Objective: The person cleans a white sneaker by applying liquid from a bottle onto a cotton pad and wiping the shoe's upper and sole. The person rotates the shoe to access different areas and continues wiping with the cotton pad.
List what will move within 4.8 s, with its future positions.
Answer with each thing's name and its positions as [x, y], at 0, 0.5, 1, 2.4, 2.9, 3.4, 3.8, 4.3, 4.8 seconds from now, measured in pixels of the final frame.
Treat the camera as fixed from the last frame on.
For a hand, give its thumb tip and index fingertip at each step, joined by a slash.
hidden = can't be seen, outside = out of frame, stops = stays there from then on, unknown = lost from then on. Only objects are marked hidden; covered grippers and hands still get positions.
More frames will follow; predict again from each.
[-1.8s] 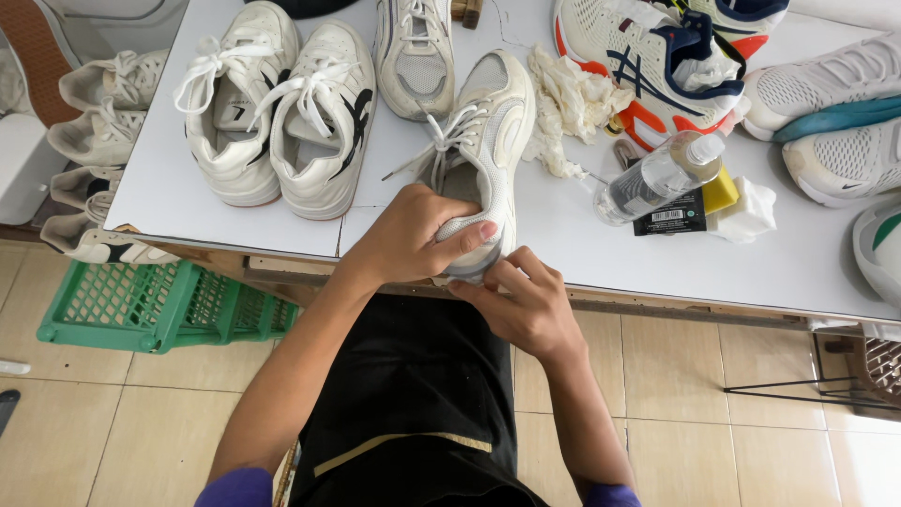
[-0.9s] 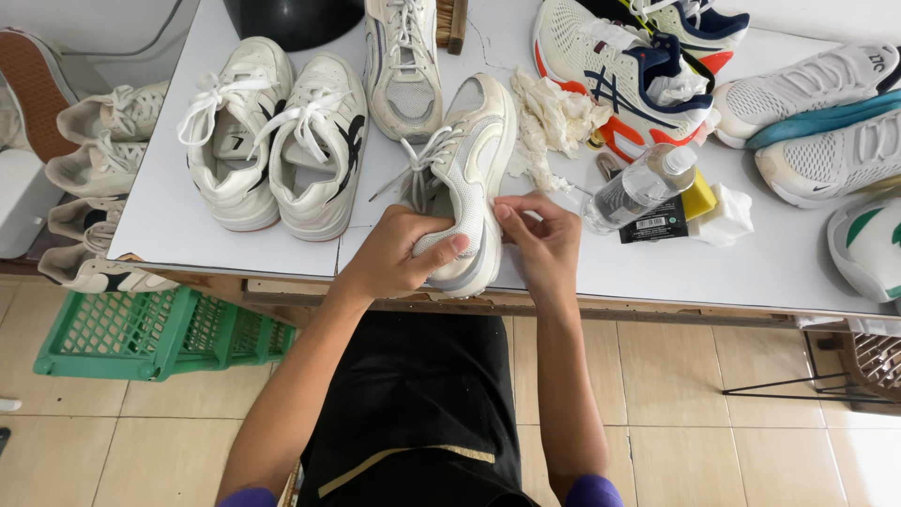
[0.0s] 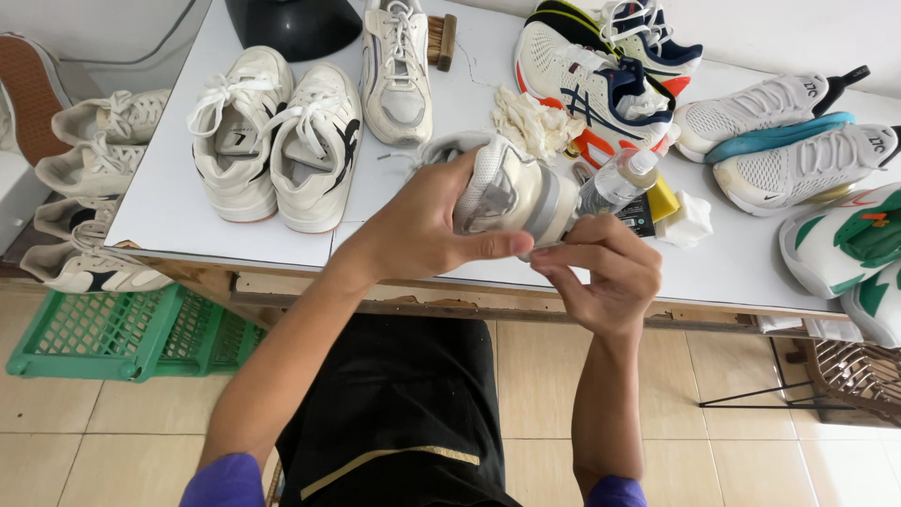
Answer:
white and grey mesh sneaker: [507, 190] [523, 174] [482, 141] [482, 137] [481, 137] [462, 130] [471, 134] [465, 130] [444, 126]
small white cotton pad: [525, 256] [567, 172] hidden hidden [546, 105] [483, 194] [503, 197] [531, 200] [513, 150]
left hand: [535, 255]/[507, 214] [540, 155]/[497, 183] [500, 82]/[479, 98] [511, 86]/[497, 72] [524, 105]/[504, 65] [489, 93]/[481, 86] [507, 104]/[493, 80] [492, 110]/[482, 94] [470, 98]/[464, 90]
right hand: [534, 263]/[539, 267] [572, 183]/[582, 182] [492, 211]/[497, 208] [494, 167]/[498, 162] [561, 113]/[560, 111] [495, 196]/[490, 197] [513, 129]/[507, 127] [535, 208]/[536, 211] [485, 188]/[481, 188]

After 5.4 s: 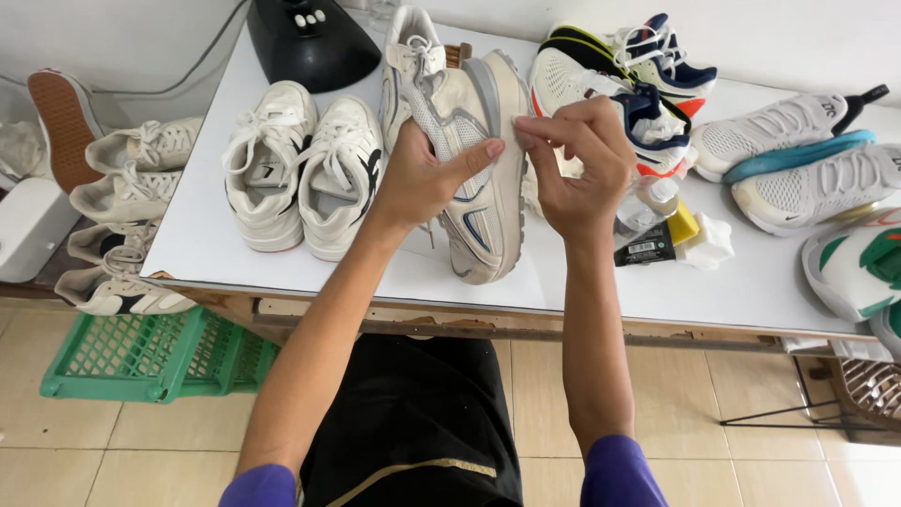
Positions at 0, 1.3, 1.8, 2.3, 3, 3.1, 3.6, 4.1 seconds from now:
white and grey mesh sneaker: [479, 172] [451, 167] [445, 167] [450, 170] stops
small white cotton pad: [515, 123] [516, 245] [502, 238] [506, 237] [511, 235] hidden hidden hidden
left hand: [505, 150]/[504, 126] [477, 142]/[460, 117] [469, 144]/[437, 91] [469, 159]/[430, 96] [477, 143]/[445, 90] [477, 146]/[446, 91] [477, 142]/[442, 86] [473, 143]/[452, 104]
right hand: [528, 131]/[523, 130] [523, 254]/[527, 249] [508, 243]/[508, 242] [543, 180]/[538, 182] [519, 243]/[511, 244] stops

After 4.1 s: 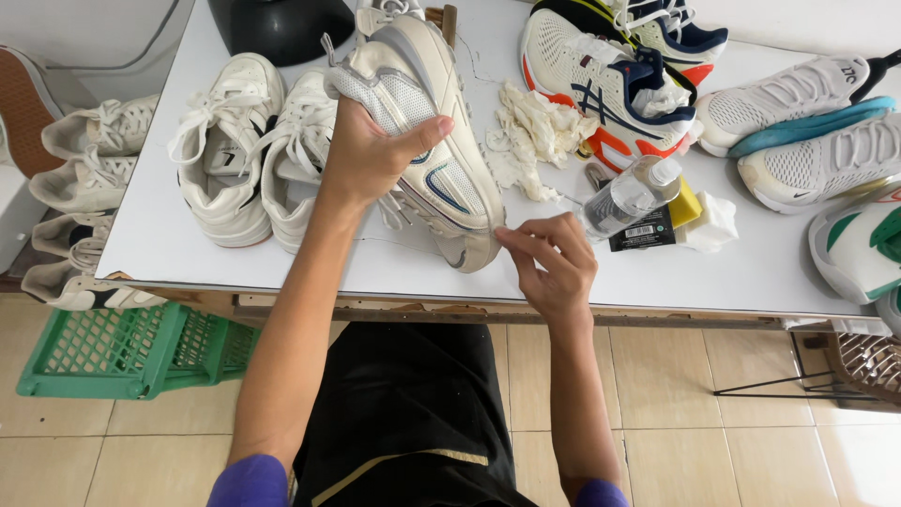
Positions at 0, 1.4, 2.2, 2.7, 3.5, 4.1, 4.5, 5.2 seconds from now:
white and grey mesh sneaker: [429, 149] [429, 147] [422, 146] [420, 145] [421, 151] [420, 153] [424, 156] [459, 165]
left hand: [452, 125]/[427, 79] [454, 118]/[426, 78] [437, 113]/[372, 137] [434, 111]/[407, 94] [432, 117]/[410, 93] [432, 121]/[411, 116] [438, 131]/[418, 95] [492, 149]/[477, 103]
right hand: [508, 236]/[502, 239] [502, 201]/[494, 199] [513, 221]/[512, 219] [500, 237]/[493, 240] [487, 282]/[485, 281] [535, 266]/[533, 264] [518, 269]/[528, 257] [522, 254]/[523, 251]

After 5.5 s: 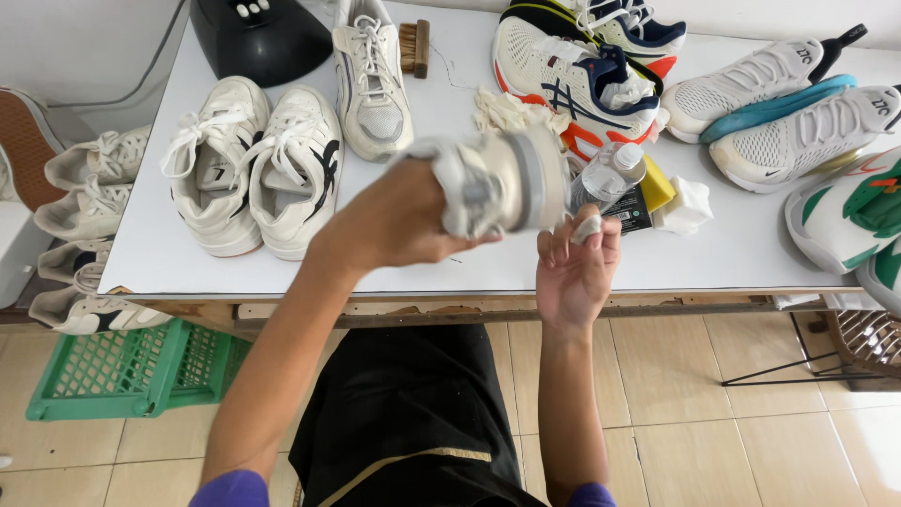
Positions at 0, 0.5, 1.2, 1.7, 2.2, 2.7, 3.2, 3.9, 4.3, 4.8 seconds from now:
white and grey mesh sneaker: [496, 183] [403, 246] [418, 257] [430, 259] [428, 259] [425, 258] [435, 262] [441, 243] stops
small white cotton pad: [586, 228] [476, 271] [512, 218] [485, 157] [471, 158] [474, 177] [492, 189] hidden hidden hidden
left hand: [503, 238]/[489, 211] [370, 343]/[413, 316] [413, 336]/[425, 286] [434, 335]/[430, 289] [430, 326]/[431, 291] [421, 313]/[425, 301] [431, 321]/[431, 308] [434, 287]/[430, 292] [444, 283]/[435, 290] [440, 282]/[435, 285]
right hand: [598, 244]/[596, 236] [490, 283]/[491, 283] [520, 225]/[512, 224] [495, 159]/[488, 156] [481, 166]/[476, 162] [482, 188]/[476, 182] [499, 202]/[494, 195] [496, 170]/[489, 167] [489, 222]/[484, 220] [451, 293]/[451, 288]

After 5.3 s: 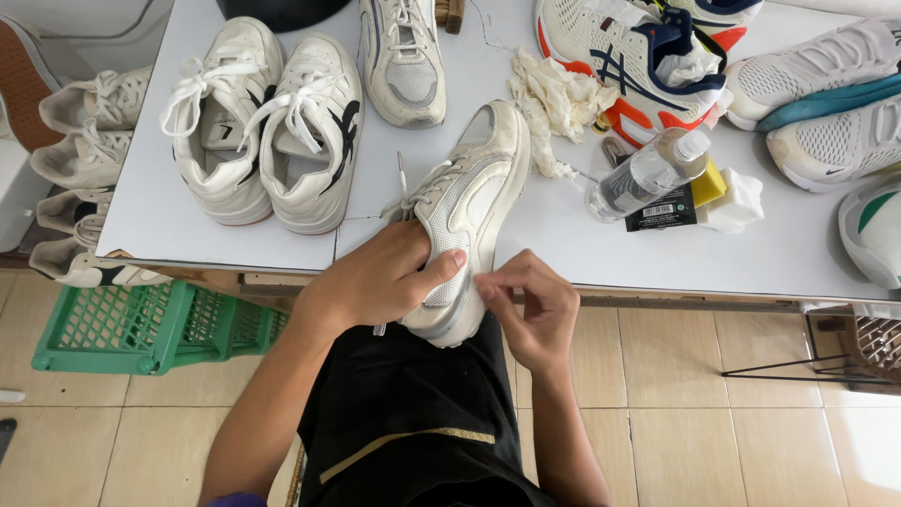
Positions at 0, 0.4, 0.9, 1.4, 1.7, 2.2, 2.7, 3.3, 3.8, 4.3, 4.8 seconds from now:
small white cotton pad: hidden [554, 121] hidden hidden hidden hidden hidden hidden hidden [523, 215] [496, 239]
left hand: [469, 263]/[462, 264] [472, 286]/[452, 290] [473, 288]/[451, 295] [467, 271]/[445, 280] [467, 263]/[458, 258] [466, 264]/[457, 253] [469, 257]/[460, 259] [475, 254]/[450, 278] [488, 251]/[442, 269] [488, 248]/[450, 267] [507, 246]/[476, 264]
right hand: [478, 290]/[476, 289] [574, 118]/[566, 117] [546, 108]/[541, 109] [539, 126]/[538, 123] [528, 159]/[527, 154] [488, 235]/[484, 230] [484, 260]/[478, 255] [487, 268]/[481, 263] [498, 266]/[495, 261] [533, 225]/[531, 220] [498, 254]/[502, 250]

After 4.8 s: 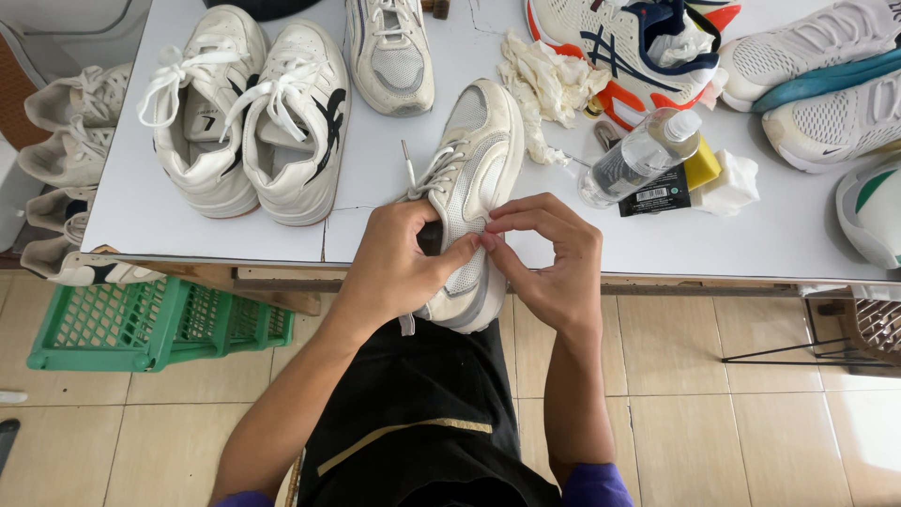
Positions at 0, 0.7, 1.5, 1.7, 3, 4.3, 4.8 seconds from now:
white and grey mesh sneaker: [470, 201] [469, 206] [471, 204] [470, 204] [447, 205] [456, 204] [456, 203]
small white cotton pad: [483, 227] [511, 214] hidden hidden [532, 183] [497, 91] [498, 136]
left hand: [493, 233]/[461, 252] [483, 236]/[449, 257] [485, 236]/[461, 247] [488, 235]/[463, 245] [458, 231]/[432, 243] [455, 241]/[433, 253] [455, 241]/[439, 252]
right hand: [484, 242]/[489, 238] [574, 193]/[544, 217] [506, 244]/[492, 251] [506, 242]/[492, 235] [540, 196]/[539, 178] [506, 107]/[497, 96] [509, 147]/[503, 133]

